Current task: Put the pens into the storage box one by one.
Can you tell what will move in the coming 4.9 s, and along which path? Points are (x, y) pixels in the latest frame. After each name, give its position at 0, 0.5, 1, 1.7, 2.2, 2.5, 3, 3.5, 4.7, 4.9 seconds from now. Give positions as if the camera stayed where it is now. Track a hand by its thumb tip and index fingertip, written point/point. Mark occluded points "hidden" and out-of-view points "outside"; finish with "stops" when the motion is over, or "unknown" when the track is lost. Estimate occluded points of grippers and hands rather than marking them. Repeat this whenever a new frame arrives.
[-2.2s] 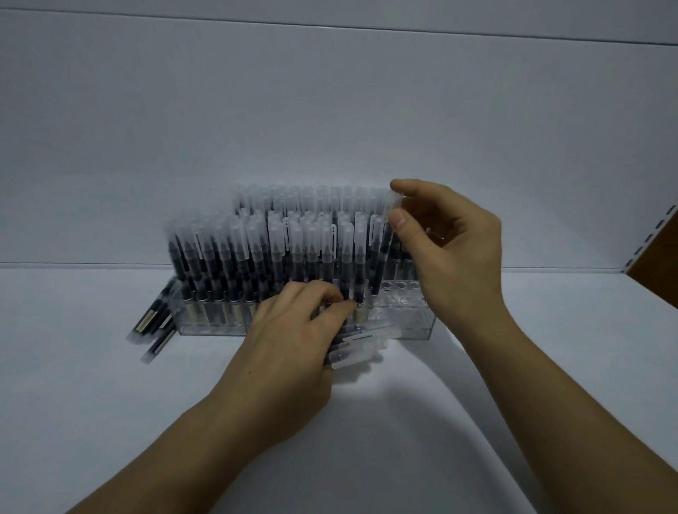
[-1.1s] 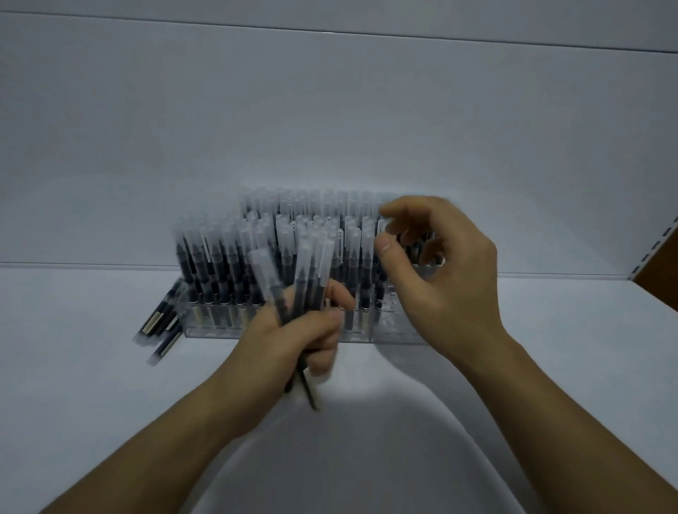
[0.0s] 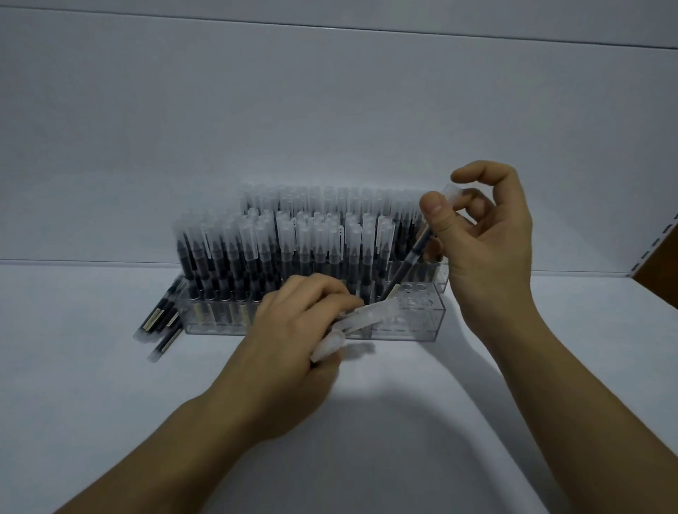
black pen with clear cap: (415, 251) (410, 259) (385, 270) hidden hidden hidden hidden hidden hidden hidden
black pen with clear cap: hidden hidden hidden hidden (335, 308) (379, 273) (429, 237) (414, 246) (399, 262) hidden
black pen with clear cap: hidden hidden hidden hidden hidden hidden (359, 339) (363, 345) (360, 331) (352, 305)
black pen with clear cap: (325, 349) (339, 360) (339, 359) (282, 312) (289, 329) (288, 331) (343, 365) (357, 370) (346, 361) (331, 339)
left hand: (328, 335)/(360, 310) (337, 348)/(359, 314) (340, 353)/(360, 318) (335, 287)/(354, 292) (345, 315)/(379, 318) (324, 314)/(359, 313) (340, 351)/(370, 311) (341, 363)/(364, 311) (345, 349)/(369, 309) (355, 325)/(368, 316)
right hand: (428, 197)/(457, 182) (405, 212)/(446, 196) (379, 234)/(399, 225) (379, 241)/(375, 236) (348, 261)/(354, 236) (407, 215)/(416, 197) (460, 191)/(469, 179) (429, 209)/(438, 192) (408, 222)/(414, 204) (384, 244)/(378, 239)

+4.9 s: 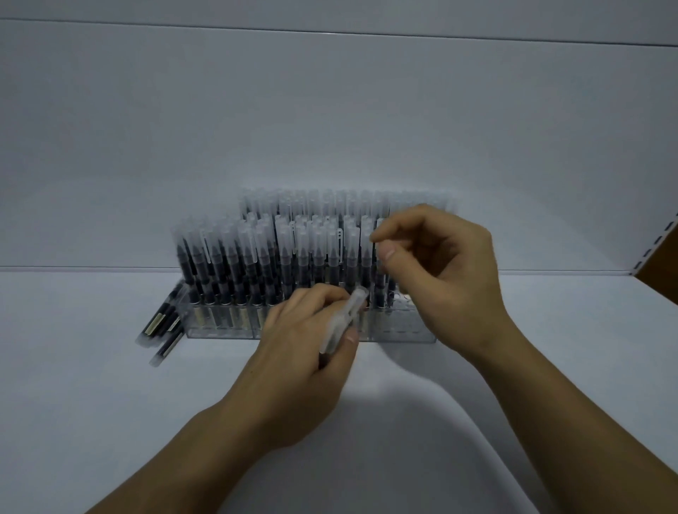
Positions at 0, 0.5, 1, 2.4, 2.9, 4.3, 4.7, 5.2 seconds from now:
black pen with clear cap: (351, 307) (335, 307) (433, 238) (396, 270) hidden hidden hidden hidden
black pen with clear cap: (331, 342) (320, 337) (326, 351) (329, 345) (328, 343) (416, 246) (407, 272) (408, 273)
left hand: (355, 327)/(367, 318) (357, 320)/(371, 314) (352, 337)/(369, 294) (354, 337)/(369, 295) (354, 341)/(369, 307) (366, 362)/(363, 308) (374, 372)/(372, 304) (380, 368)/(381, 300)
right hand: (382, 247)/(376, 242) (334, 299)/(329, 268) (462, 194)/(482, 174) (395, 242)/(402, 224) (351, 274)/(347, 257) (417, 212)/(426, 189) (401, 229)/(410, 218) (406, 230)/(415, 224)

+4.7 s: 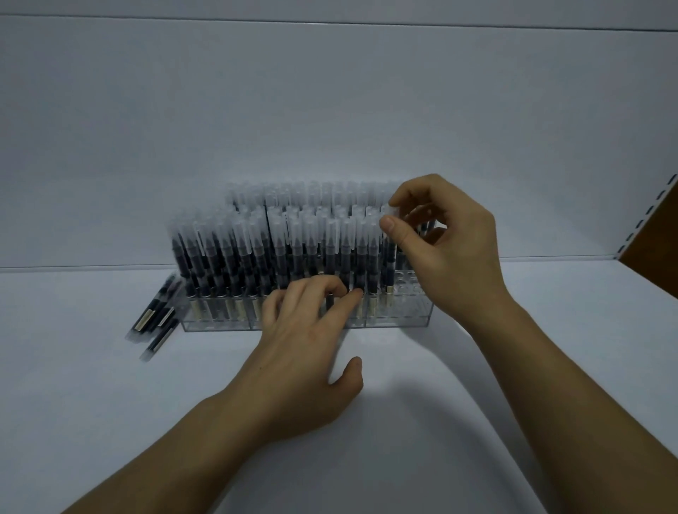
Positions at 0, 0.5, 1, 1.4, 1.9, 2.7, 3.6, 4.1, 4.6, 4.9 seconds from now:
bunch of black pens: (156, 316) (156, 316) (156, 316) (159, 306) (165, 275) (352, 256) (322, 258) (380, 330) (375, 319) (375, 318)
black pen with clear cap: hidden hidden hidden hidden hidden (366, 259) (369, 263) (448, 226) (422, 229) (411, 236)
left hand: (361, 358)/(358, 293) (367, 355)/(367, 289) (322, 351)/(328, 323) (168, 336)/(137, 297) (171, 291)/(155, 289) (374, 255)/(392, 271) (349, 266)/(364, 228) (339, 327)/(384, 296) (328, 318)/(366, 301) (341, 311)/(378, 289)
right hand: (384, 218)/(392, 207) (389, 219)/(398, 213) (370, 240)/(368, 232) (292, 312)/(283, 308) (303, 323)/(293, 328) (380, 212)/(380, 208) (394, 210)/(389, 217) (501, 166)/(490, 172) (452, 174)/(451, 173) (427, 188)/(427, 186)

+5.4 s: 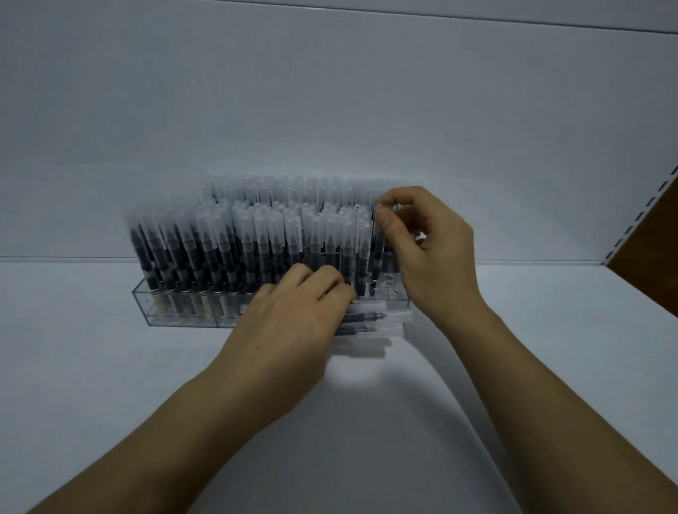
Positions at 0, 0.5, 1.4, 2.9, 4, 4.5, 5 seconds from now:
bunch of black pens: (355, 322) (335, 279) (304, 256) (361, 336) (314, 283) (292, 276) (357, 313)
black pen with clear cap: hidden hidden (362, 264) (379, 254) hidden hidden hidden
black pen with clear cap: hidden hidden hidden hidden (334, 270) (350, 249) (408, 231)
left hand: (327, 312)/(363, 283) (332, 284)/(356, 271) (335, 259)/(361, 254) (343, 330)/(377, 301) (341, 317)/(356, 312) (330, 271)/(359, 265) (330, 309)/(364, 283)
right hand: (378, 212)/(377, 207) (402, 182)/(405, 178) (389, 202)/(384, 199) (385, 215)/(387, 202) (349, 231)/(348, 195) (375, 207)/(378, 178) (432, 184)/(446, 158)

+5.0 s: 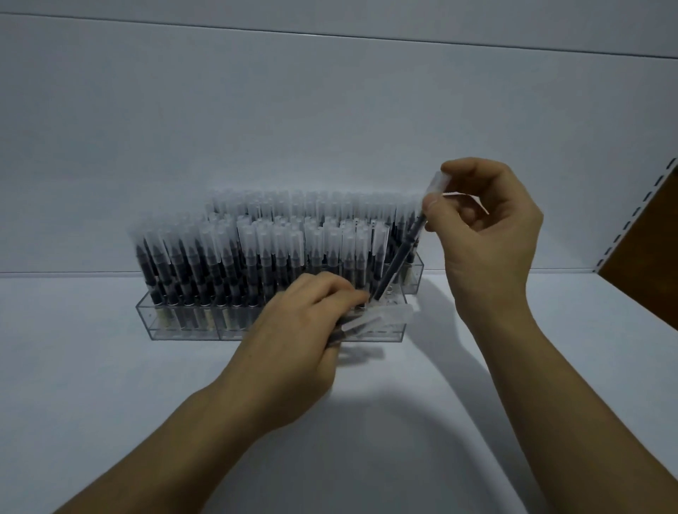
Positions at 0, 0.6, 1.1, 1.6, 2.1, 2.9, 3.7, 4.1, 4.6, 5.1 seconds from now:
bunch of black pens: (358, 324) (365, 344) (361, 340) (352, 322) hidden hidden hidden hidden hidden hidden
black pen with clear cap: (407, 244) (392, 247) (380, 267) (375, 275) hidden hidden hidden hidden hidden hidden
black pen with clear cap: hidden hidden hidden hidden (324, 278) (412, 248) (397, 255) (390, 264) (389, 268) hidden
black pen with clear cap: hidden hidden hidden hidden (298, 295) (353, 331) (368, 345) (367, 343) (362, 334) (329, 289)
left hand: (332, 321)/(364, 294) (337, 341)/(366, 307) (337, 336)/(368, 305) (335, 324)/(366, 309) (335, 314)/(370, 298) (344, 327)/(374, 300) (350, 343)/(377, 301) (351, 341)/(377, 302) (346, 335)/(370, 304) (335, 290)/(350, 298)
right hand: (429, 199)/(441, 174) (405, 211)/(410, 184) (386, 232)/(386, 209) (378, 253)/(378, 230) (369, 233)/(372, 210) (433, 200)/(433, 183) (410, 221)/(406, 198) (402, 233)/(397, 214) (398, 242)/(390, 221) (353, 248)/(360, 234)

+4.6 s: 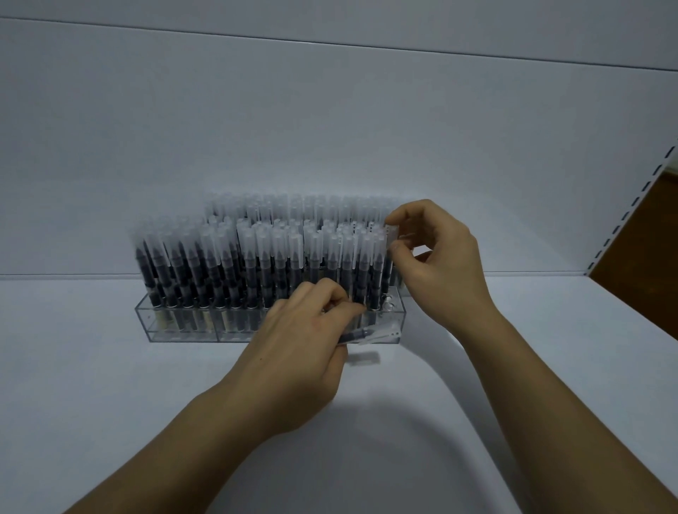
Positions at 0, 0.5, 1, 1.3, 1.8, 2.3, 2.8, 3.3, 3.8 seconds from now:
black pen with clear cap: (360, 335) (329, 291) (334, 277) (407, 251) (417, 246) (403, 262) (392, 271) (389, 276) hidden
left hand: (345, 336)/(368, 306) (334, 292)/(348, 300) (336, 302)/(344, 302) (340, 328)/(362, 295) (345, 336)/(368, 312) (344, 337)/(369, 315) (346, 347)/(366, 324) (352, 372)/(366, 345) (166, 298)/(152, 266)
right hand: (395, 245)/(387, 225) (352, 251)/(358, 237) (350, 253)/(357, 227) (422, 209)/(421, 189) (425, 200)/(452, 184) (391, 220)/(427, 212) (394, 220)/(402, 218) (390, 227)/(396, 232) (400, 302)/(405, 270)

